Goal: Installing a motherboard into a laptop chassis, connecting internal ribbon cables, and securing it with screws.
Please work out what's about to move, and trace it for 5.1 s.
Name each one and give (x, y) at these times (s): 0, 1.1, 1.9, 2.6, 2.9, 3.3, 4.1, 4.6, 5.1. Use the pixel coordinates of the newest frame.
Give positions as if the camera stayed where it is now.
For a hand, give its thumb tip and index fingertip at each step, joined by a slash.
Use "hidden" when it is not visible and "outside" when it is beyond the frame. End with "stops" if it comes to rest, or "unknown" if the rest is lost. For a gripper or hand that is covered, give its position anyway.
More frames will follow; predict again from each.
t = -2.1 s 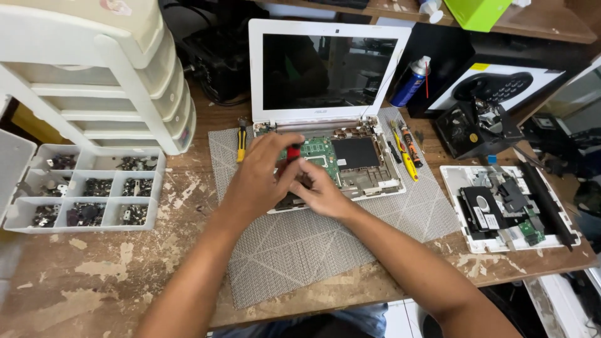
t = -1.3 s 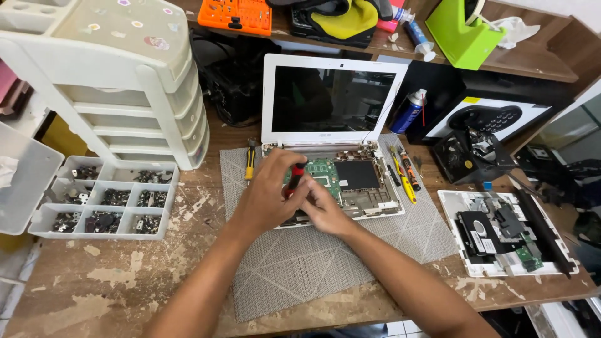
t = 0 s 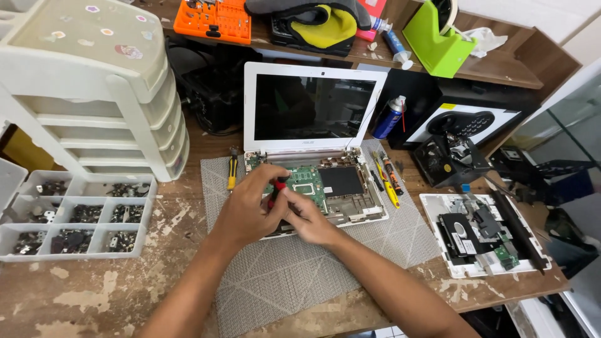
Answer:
red and black precision screwdriver: (275, 194) (278, 191) (278, 194) (276, 192) (279, 194) (273, 181) (237, 169) (245, 166) (262, 175)
left hand: (289, 192)/(291, 177) (289, 191)/(294, 171) (292, 195)/(291, 174) (289, 191)/(290, 171) (291, 195)/(290, 175) (281, 180)/(280, 157) (233, 152)/(210, 135) (244, 154)/(216, 137) (278, 170)/(276, 161)
right hand: (271, 208)/(266, 208) (274, 205)/(268, 209) (274, 206)/(270, 199) (272, 205)/(269, 211) (270, 208)/(268, 204) (275, 203)/(266, 196) (269, 210)/(269, 193) (283, 199)/(281, 194) (307, 179)/(305, 175)

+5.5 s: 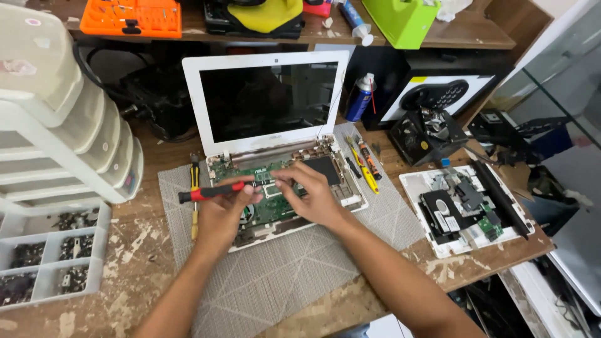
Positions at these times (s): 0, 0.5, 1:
right hand: (277, 178)/(269, 174) (346, 149)/(344, 149) (360, 139)/(357, 136)

